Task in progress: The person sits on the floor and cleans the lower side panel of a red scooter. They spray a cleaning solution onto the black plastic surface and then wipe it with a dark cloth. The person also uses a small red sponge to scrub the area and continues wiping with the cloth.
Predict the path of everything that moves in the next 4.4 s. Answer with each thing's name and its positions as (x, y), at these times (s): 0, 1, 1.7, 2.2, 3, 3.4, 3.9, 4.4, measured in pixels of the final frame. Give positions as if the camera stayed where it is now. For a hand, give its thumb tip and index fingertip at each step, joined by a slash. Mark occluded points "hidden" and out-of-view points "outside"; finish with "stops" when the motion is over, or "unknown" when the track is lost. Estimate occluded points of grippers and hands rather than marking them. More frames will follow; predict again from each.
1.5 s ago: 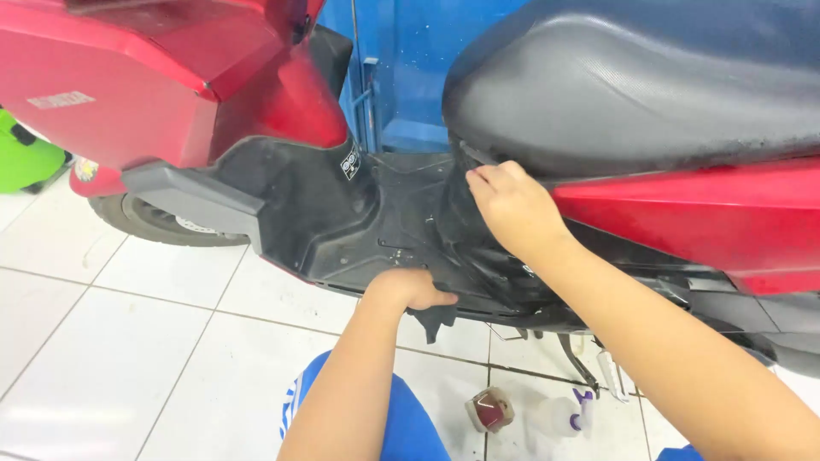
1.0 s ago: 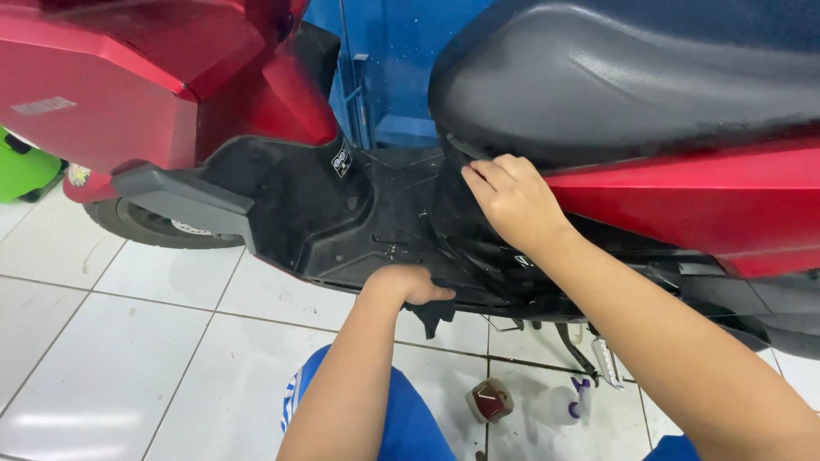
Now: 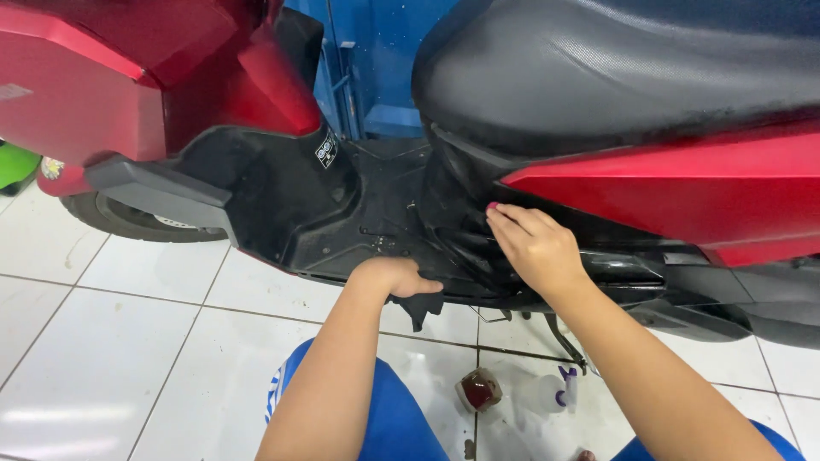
small red sponge: (493, 207) (502, 210) (574, 232) (627, 235) (663, 249) (668, 252) (647, 254) (650, 258)
dark cloth: (418, 305) (413, 306) (411, 313) (407, 318) (421, 313) (418, 313) (414, 315) (420, 312)
left hand: (446, 280)/(410, 270) (441, 285)/(404, 270) (441, 292)/(401, 277) (438, 298)/(395, 283) (454, 297)/(407, 280) (447, 294)/(405, 279) (442, 292)/(403, 278) (449, 293)/(407, 278)
right hand: (493, 220)/(488, 211) (501, 220)/(497, 215) (573, 238)/(572, 234) (622, 237)/(630, 238) (665, 253)/(674, 251) (668, 255)/(676, 254) (645, 260)/(656, 255) (649, 262)/(665, 252)

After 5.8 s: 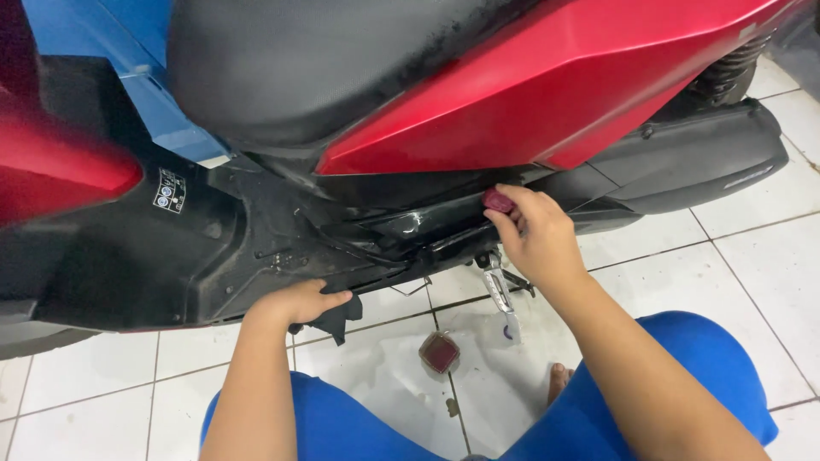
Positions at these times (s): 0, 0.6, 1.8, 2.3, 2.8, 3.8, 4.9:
small red sponge: (497, 201) (522, 194) (454, 224) (428, 219) (436, 215) (405, 222) (377, 230)
dark cloth: (334, 318) (339, 323) (336, 322) (334, 323) (321, 332) (307, 336) (316, 329)
left hand: (352, 290)/(317, 287) (356, 293)/(322, 292) (351, 291)/(318, 296) (344, 291)/(317, 292) (335, 311)/(315, 310) (344, 318)/(312, 306) (343, 311)/(316, 297)
right hand: (493, 210)/(499, 189) (518, 201)/(524, 183) (454, 232)/(450, 223) (430, 224)/(423, 218) (439, 221)/(431, 214) (410, 225)/(404, 219) (384, 229)/(377, 226)

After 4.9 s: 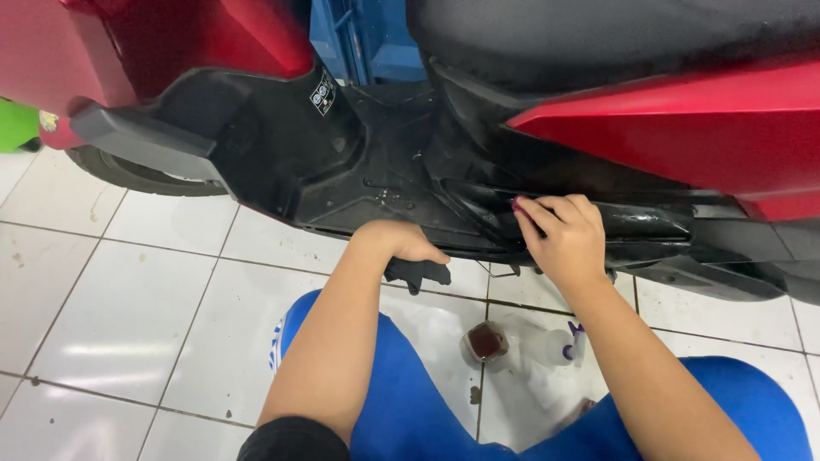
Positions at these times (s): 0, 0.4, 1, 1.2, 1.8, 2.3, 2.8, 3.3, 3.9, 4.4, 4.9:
small red sponge: (516, 204) (514, 200) (502, 184) (493, 173) (473, 169) (472, 157) (469, 158) (452, 172) (455, 164) (491, 141) (486, 114)
left hand: (457, 266)/(420, 244) (458, 262)/(419, 242) (467, 257)/(431, 234) (465, 252)/(429, 233) (459, 252)/(427, 236) (453, 249)/(419, 235) (445, 246)/(415, 235) (443, 248)/(411, 234) (446, 247)/(414, 237) (458, 245)/(427, 228) (461, 246)/(434, 225)
right hand: (523, 206)/(520, 200) (518, 202)/(516, 197) (509, 195)/(500, 187) (501, 186)/(493, 175) (476, 180)/(470, 176) (475, 165)/(470, 162) (472, 165)/(468, 163) (456, 183)/(450, 179) (460, 176)/(453, 169) (491, 149)/(485, 146) (487, 128)/(485, 115)

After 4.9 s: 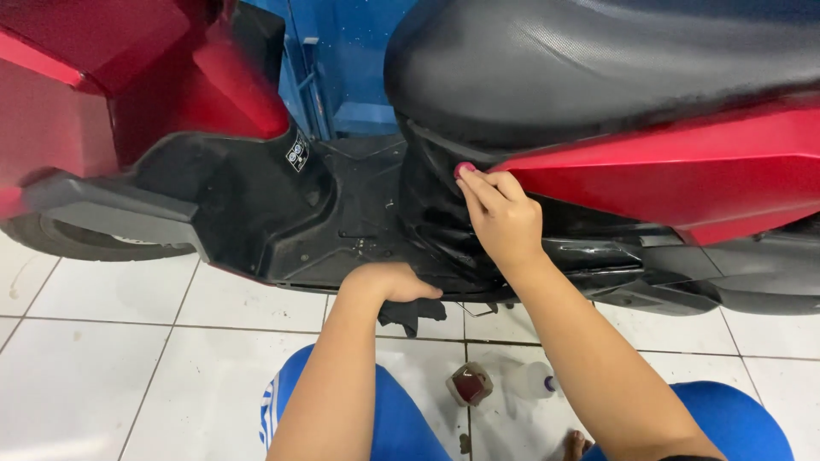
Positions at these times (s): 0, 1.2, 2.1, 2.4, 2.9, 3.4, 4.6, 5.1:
small red sponge: (464, 169) (439, 152) (431, 147) (422, 153) (490, 205) (527, 225) (612, 236) (615, 243)
left hand: (451, 292)/(418, 272) (450, 295)/(416, 282) (448, 298)/(419, 283) (447, 297)/(413, 286) (449, 302)/(407, 292) (446, 303)/(402, 296) (449, 306)/(401, 300) (455, 312)/(409, 311)
right hand: (465, 181)/(464, 170) (440, 157)/(440, 146) (433, 156)/(432, 149) (424, 162)/(423, 159) (499, 215)/(488, 205) (536, 234)/(524, 225) (620, 240)/(614, 237) (616, 248)/(616, 244)

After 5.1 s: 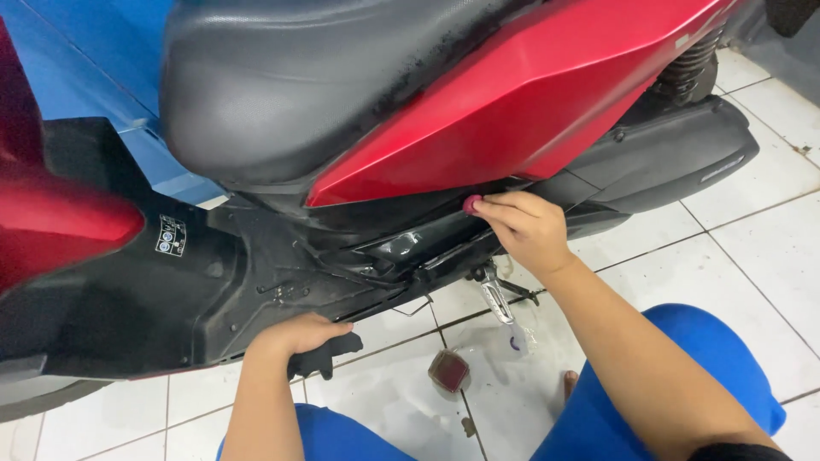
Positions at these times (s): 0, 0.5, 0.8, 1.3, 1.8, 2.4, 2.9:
small red sponge: (473, 204) (468, 217) (467, 217) (463, 221) (452, 225) (447, 222) (420, 243)
left hand: (361, 329)/(333, 340) (364, 323)/(335, 333) (371, 329)/(337, 337) (370, 323)/(336, 330) (361, 326)/(329, 332) (356, 326)/(324, 330) (350, 330)/(317, 327)
right hand: (478, 207)/(472, 205) (478, 221)/(473, 212) (472, 219)/(468, 215) (472, 224)/(467, 217) (461, 228)/(454, 221) (456, 224)/(448, 217) (430, 243)/(421, 241)

